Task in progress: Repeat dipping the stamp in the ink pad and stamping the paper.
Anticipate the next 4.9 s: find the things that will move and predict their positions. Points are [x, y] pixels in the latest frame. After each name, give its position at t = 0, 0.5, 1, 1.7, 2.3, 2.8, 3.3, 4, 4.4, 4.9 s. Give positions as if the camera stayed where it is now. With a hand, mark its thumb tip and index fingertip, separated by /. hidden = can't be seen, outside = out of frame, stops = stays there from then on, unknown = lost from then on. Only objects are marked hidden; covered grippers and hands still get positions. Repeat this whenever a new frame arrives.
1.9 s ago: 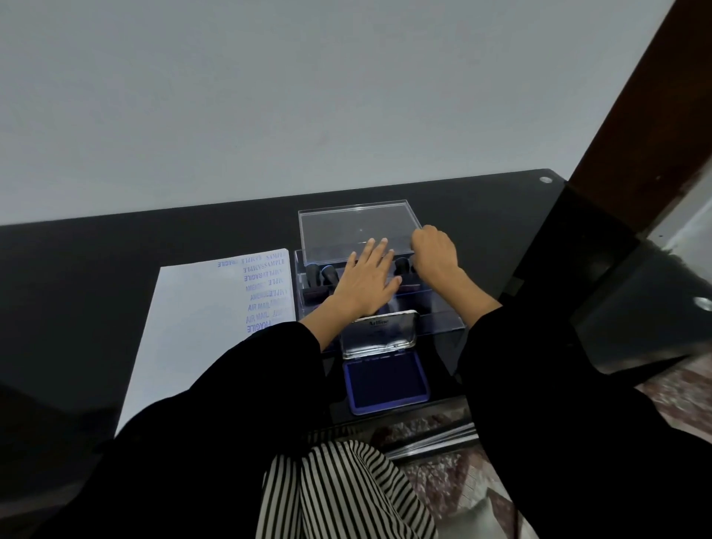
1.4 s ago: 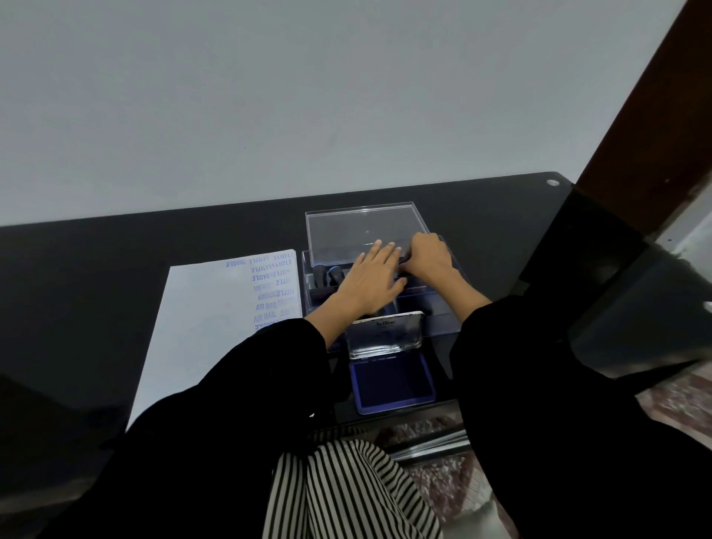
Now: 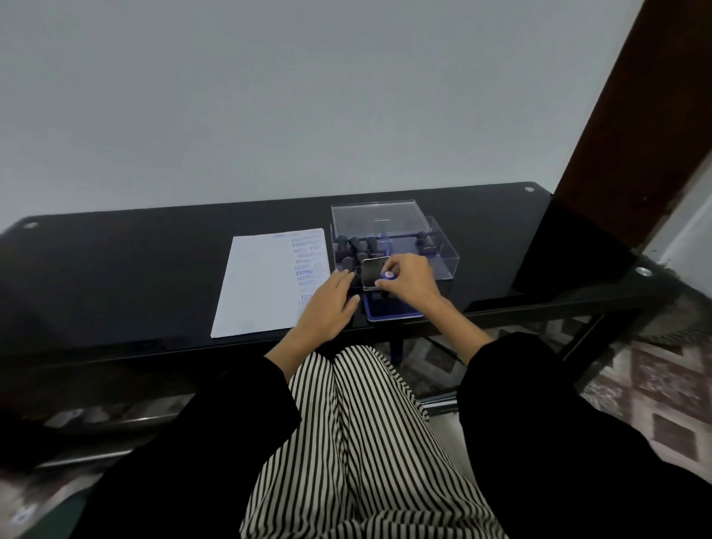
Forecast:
black rubber stamp with purple top: [387, 287] [384, 297] [381, 296] [379, 296] [380, 297] [379, 298] [378, 294] [378, 294] [364, 273] [303, 216]
left hand: [358, 294]/[352, 270] [371, 321]/[354, 290] [370, 321]/[355, 291] [370, 321]/[355, 291] [369, 321]/[354, 291] [369, 321]/[354, 291] [370, 321]/[356, 291] [370, 320]/[356, 290] [334, 277]/[335, 266] [264, 233]/[265, 225]
right hand: [377, 281]/[384, 276] [375, 289]/[382, 282] [373, 291]/[378, 290] [374, 293]/[376, 292] [374, 294]/[375, 292] [374, 294]/[374, 293] [371, 289]/[375, 287] [371, 291]/[374, 288] [355, 268]/[363, 268] [297, 213]/[303, 214]

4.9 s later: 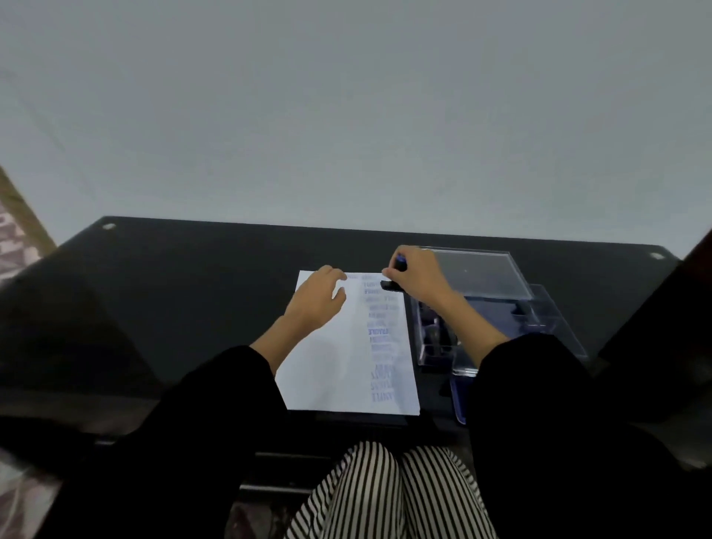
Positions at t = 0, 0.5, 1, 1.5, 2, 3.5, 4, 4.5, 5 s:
black rubber stamp with purple top: [396, 277] [355, 268] [351, 274] [349, 276] [348, 276] [347, 277] [347, 277] [382, 261] [445, 261]
left hand: [344, 285]/[344, 273] [336, 287]/[329, 269] [336, 293]/[328, 273] [336, 292]/[327, 273] [336, 292]/[327, 273] [336, 293]/[328, 273] [336, 292]/[328, 273] [334, 291]/[329, 278] [411, 286]/[413, 271]
right hand: [385, 268]/[394, 271] [346, 262]/[352, 262] [343, 268]/[349, 267] [342, 266]/[350, 268] [346, 269]/[348, 270] [347, 269]/[349, 271] [346, 268]/[348, 268] [381, 251]/[385, 257] [442, 245]/[448, 250]

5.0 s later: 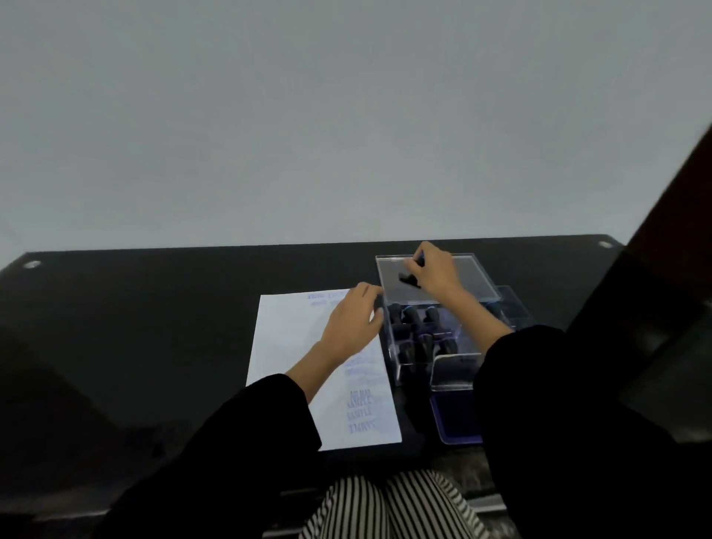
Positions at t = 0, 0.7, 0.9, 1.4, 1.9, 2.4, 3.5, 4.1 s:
black rubber stamp with purple top: [414, 273] [486, 304] [483, 304] [477, 313] [477, 314] stops
black rubber stamp with blue top: hidden hidden hidden hidden hidden hidden [433, 320] [452, 287]
left hand: [382, 303]/[382, 287] [470, 321]/[466, 298] [473, 321]/[467, 295] [469, 320]/[456, 290] [471, 320]/[456, 291] [450, 310]/[436, 281] [421, 317]/[403, 285] [424, 306]/[406, 269]
right hand: [408, 256]/[415, 262] [476, 296]/[492, 278] [470, 306]/[484, 293] [463, 309]/[478, 308] [466, 313]/[479, 308] [469, 291]/[469, 286] [428, 309]/[431, 295] [441, 279]/[446, 260]

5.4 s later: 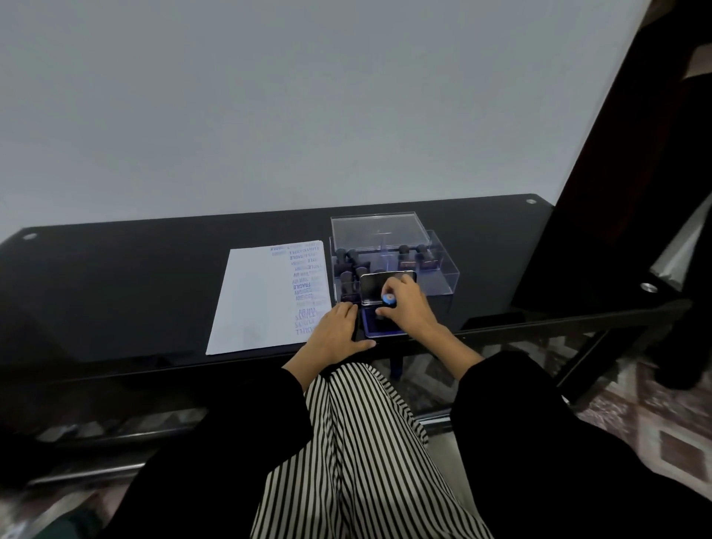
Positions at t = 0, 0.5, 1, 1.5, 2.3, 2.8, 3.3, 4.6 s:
black rubber stamp with blue top: [388, 307] [382, 311] [383, 308] [383, 310] [383, 309] [382, 312] [382, 312] [310, 242]
left hand: [376, 337]/[357, 302] [374, 335]/[359, 301] [373, 337]/[356, 303] [372, 338]/[356, 304] [372, 338]/[356, 304] [372, 339]/[356, 304] [372, 339]/[357, 304] [266, 250]/[267, 242]
right hand: [377, 310]/[385, 296] [382, 313]/[380, 307] [383, 309]/[380, 303] [386, 315]/[381, 307] [386, 313]/[379, 306] [383, 319]/[377, 309] [383, 318]/[378, 309] [310, 241]/[308, 239]

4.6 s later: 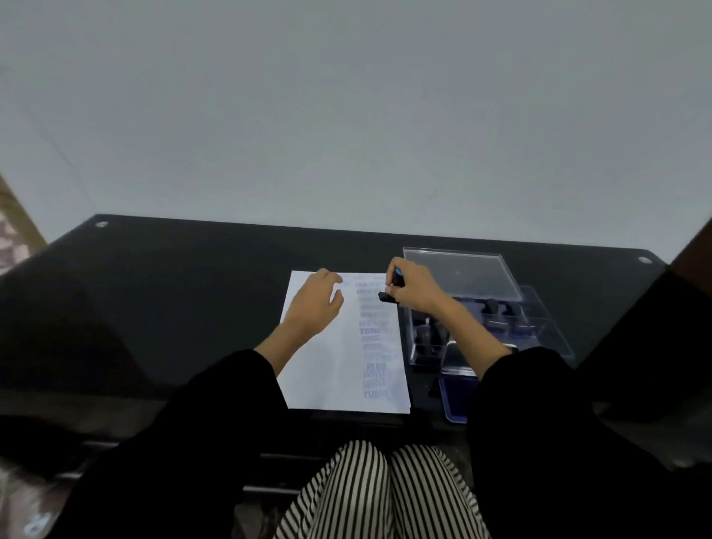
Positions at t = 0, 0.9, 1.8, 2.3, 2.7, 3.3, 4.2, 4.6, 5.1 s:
black rubber stamp with blue top: [393, 288] [343, 279] [340, 283] [339, 283] [340, 283] [340, 283] [339, 284] [340, 283] [388, 260]
left hand: [339, 287]/[340, 276] [330, 297]/[322, 277] [332, 296]/[323, 277] [332, 296]/[323, 277] [332, 296]/[323, 277] [332, 296]/[323, 277] [332, 296]/[323, 277] [333, 297]/[323, 277] [348, 297]/[348, 284]
right hand: [392, 286]/[391, 285] [342, 276]/[340, 272] [337, 281]/[337, 273] [335, 281]/[336, 274] [337, 281]/[337, 273] [337, 280]/[337, 273] [337, 281]/[338, 275] [335, 281]/[337, 273] [385, 257]/[387, 253]

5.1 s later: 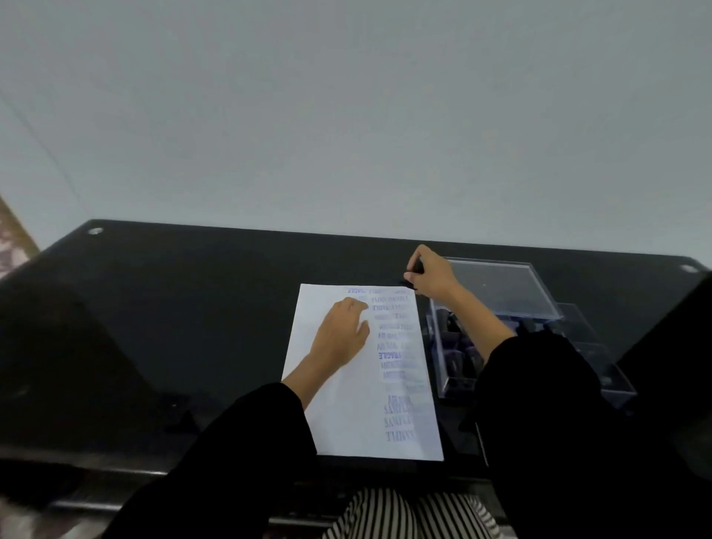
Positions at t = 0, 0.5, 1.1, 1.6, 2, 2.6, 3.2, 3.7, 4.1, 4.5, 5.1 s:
black rubber stamp with blue top: [413, 276] [494, 331] [536, 437] [523, 440] [523, 439] [521, 436] [520, 437] [517, 434] [518, 435] [518, 432] [437, 359]
left hand: [367, 317]/[366, 301] [436, 361]/[441, 338] [485, 451]/[483, 413] [498, 465]/[478, 410] [498, 469]/[469, 410] [508, 485]/[469, 411] [508, 487]/[470, 410] [509, 490]/[469, 410] [508, 489]/[469, 409] [511, 481]/[470, 410] [397, 342]/[395, 324]
right hand: [408, 271]/[413, 268] [479, 324]/[489, 323] [523, 432]/[531, 440] [517, 426]/[511, 410] [514, 449]/[512, 434] [518, 445]/[510, 429] [515, 440]/[513, 431] [515, 440]/[512, 429] [514, 443]/[512, 430] [515, 444]/[512, 429] [438, 336]/[438, 340]

